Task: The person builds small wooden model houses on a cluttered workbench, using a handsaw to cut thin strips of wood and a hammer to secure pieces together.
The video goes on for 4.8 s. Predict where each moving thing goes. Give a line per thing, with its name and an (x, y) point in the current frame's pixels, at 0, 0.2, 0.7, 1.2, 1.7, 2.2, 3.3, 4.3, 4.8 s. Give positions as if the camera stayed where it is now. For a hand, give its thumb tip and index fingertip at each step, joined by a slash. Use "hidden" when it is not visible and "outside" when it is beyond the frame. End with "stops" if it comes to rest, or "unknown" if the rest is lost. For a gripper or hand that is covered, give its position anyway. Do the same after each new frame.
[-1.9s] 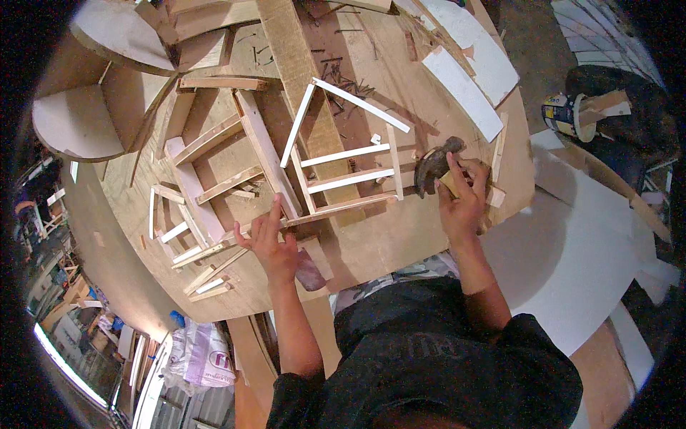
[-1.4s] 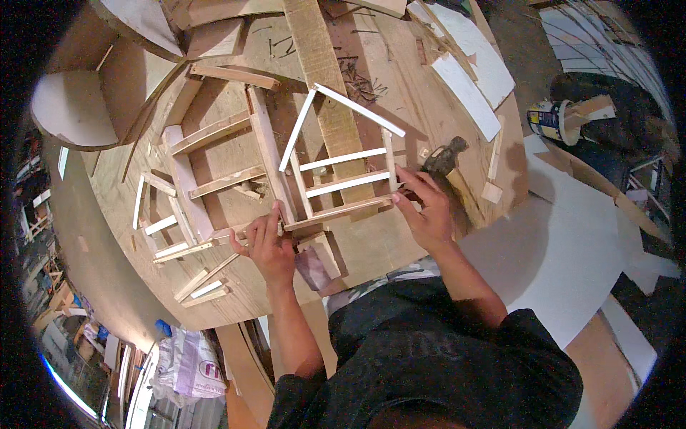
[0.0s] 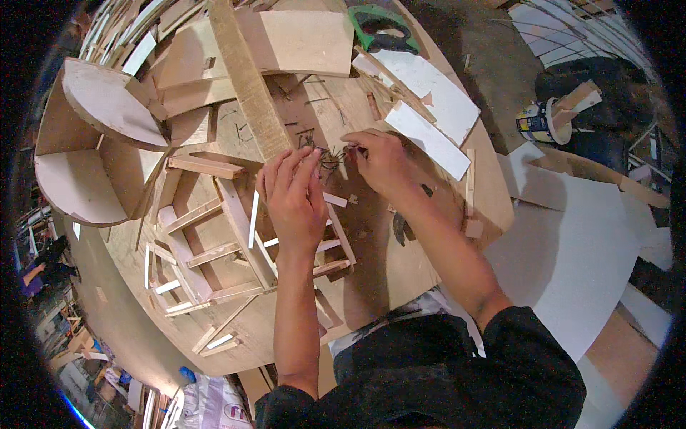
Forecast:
small dark nail: hidden hidden (342, 156) (337, 144) (336, 146) (348, 151) (387, 181) (350, 287) (348, 259)
left hand: (310, 173)/(314, 154) (311, 170)/(313, 153) (293, 249)/(293, 237) (309, 226)/(312, 215) (305, 209)/(307, 197) (328, 218)/(330, 206) (307, 246)/(306, 236) (342, 291)/(342, 286) (342, 265)/(340, 256)
right hand: (352, 151)/(346, 135) (344, 150)/(339, 144) (343, 153)/(348, 144) (341, 146)/(343, 137) (336, 151)/(341, 144) (351, 152)/(351, 146) (386, 190)/(389, 184) (353, 290)/(352, 281) (355, 262)/(354, 253)

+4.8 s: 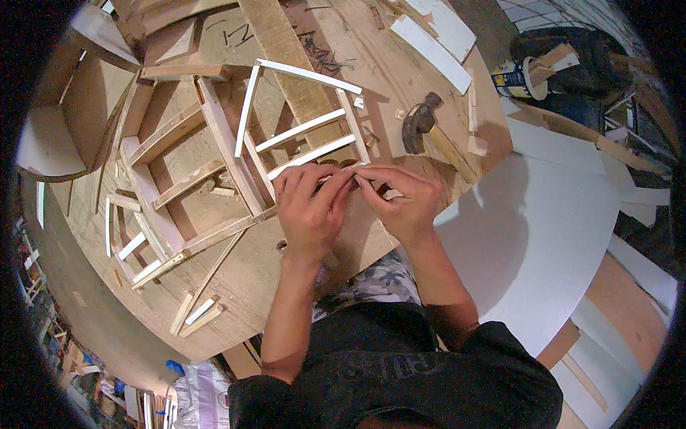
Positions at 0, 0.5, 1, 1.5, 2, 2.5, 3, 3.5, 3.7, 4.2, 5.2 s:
claw hammer with wooden handle: (431, 130) (431, 130) (431, 130) (431, 130) (431, 130) (431, 126) (394, 201) (382, 201) (394, 206) (401, 204) (389, 208)
right hand: (364, 178)/(363, 167) (364, 178)/(361, 166) (368, 180)/(367, 157) (373, 173)/(368, 145) (378, 170)/(378, 143) (437, 145)/(446, 132) (398, 237)/(400, 209) (397, 232)/(401, 209) (396, 230)/(402, 206) (397, 231)/(408, 210) (390, 241)/(394, 217)

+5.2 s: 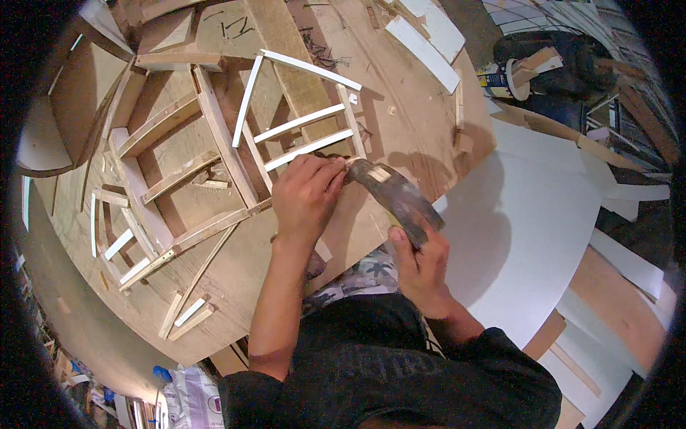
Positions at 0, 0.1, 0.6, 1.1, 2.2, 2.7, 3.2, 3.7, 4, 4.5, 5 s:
claw hammer with wooden handle: (400, 202) (413, 210) (384, 211) (374, 209) (362, 218) (414, 210) (359, 219) (335, 231) (333, 229) (343, 215) (346, 209)
left hand: (338, 175)/(340, 165) (341, 174)/(342, 164) (336, 177)/(334, 168) (335, 176)/(336, 167) (334, 175)/(333, 167) (336, 175)/(333, 166) (330, 177)/(332, 167) (320, 182)/(326, 165) (317, 184)/(323, 167) (320, 182)/(323, 166) (324, 177)/(326, 165)
right hand: (389, 236)/(393, 211) (395, 240)/(402, 216) (391, 238)/(389, 193) (395, 236)/(388, 196) (378, 239)/(375, 196) (400, 238)/(407, 210) (377, 240)/(371, 198) (366, 253)/(352, 221) (366, 253)/(352, 221) (374, 243)/(358, 205) (376, 242)/(363, 204)

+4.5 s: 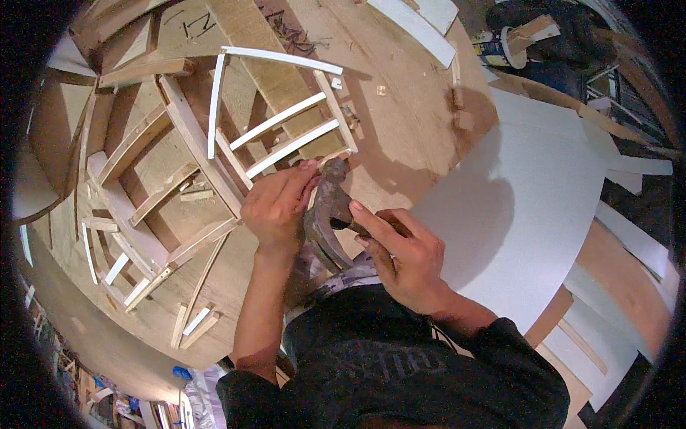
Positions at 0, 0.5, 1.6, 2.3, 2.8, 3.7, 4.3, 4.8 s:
claw hammer with wooden handle: (332, 219) (335, 212) (344, 206) (330, 215) (323, 233) (331, 215) (323, 223) (328, 212)
right hand: (371, 240)/(349, 204) (373, 239)/(355, 202) (378, 235)/(361, 192) (376, 240)/(354, 197) (375, 241)/(352, 200) (369, 249)/(348, 209) (363, 247)/(341, 219) (374, 238)/(350, 206)

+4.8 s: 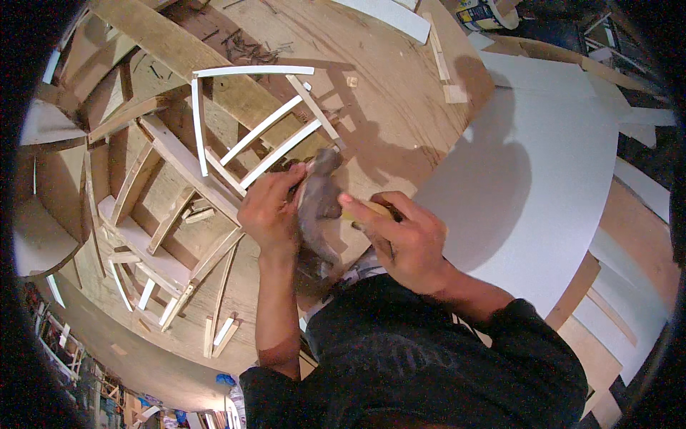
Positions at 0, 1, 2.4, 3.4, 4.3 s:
claw hammer with wooden handle: (326, 208) (306, 250) (310, 258) (325, 258) (335, 245)
right hand: (377, 226)/(346, 199) (353, 264)/(324, 241) (372, 258)/(338, 237) (373, 261)/(343, 236) (382, 243)/(359, 200)

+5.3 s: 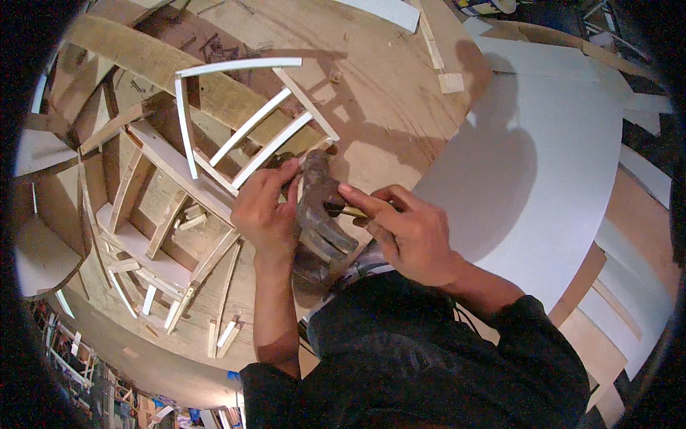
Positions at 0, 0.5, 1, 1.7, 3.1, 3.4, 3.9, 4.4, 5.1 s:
claw hammer with wooden handle: (326, 208) (322, 243) (333, 199) (329, 245) (404, 151) (416, 106) (407, 98) (403, 107) (403, 107)
left hand: (296, 182)/(293, 167) (287, 186)/(287, 173) (287, 184)/(289, 165) (286, 189)/(284, 175) (297, 179)/(294, 168) (303, 181)/(300, 169) (301, 186)/(292, 175) (247, 245)/(211, 239) (241, 238)/(229, 218)
right hand: (373, 232)/(344, 198) (372, 236)/(343, 199) (374, 226)/(348, 182) (377, 246)/(350, 206) (416, 179)/(415, 144) (428, 131)/(427, 104) (417, 122)/(414, 97) (333, 149)/(331, 102) (349, 89)/(350, 73)

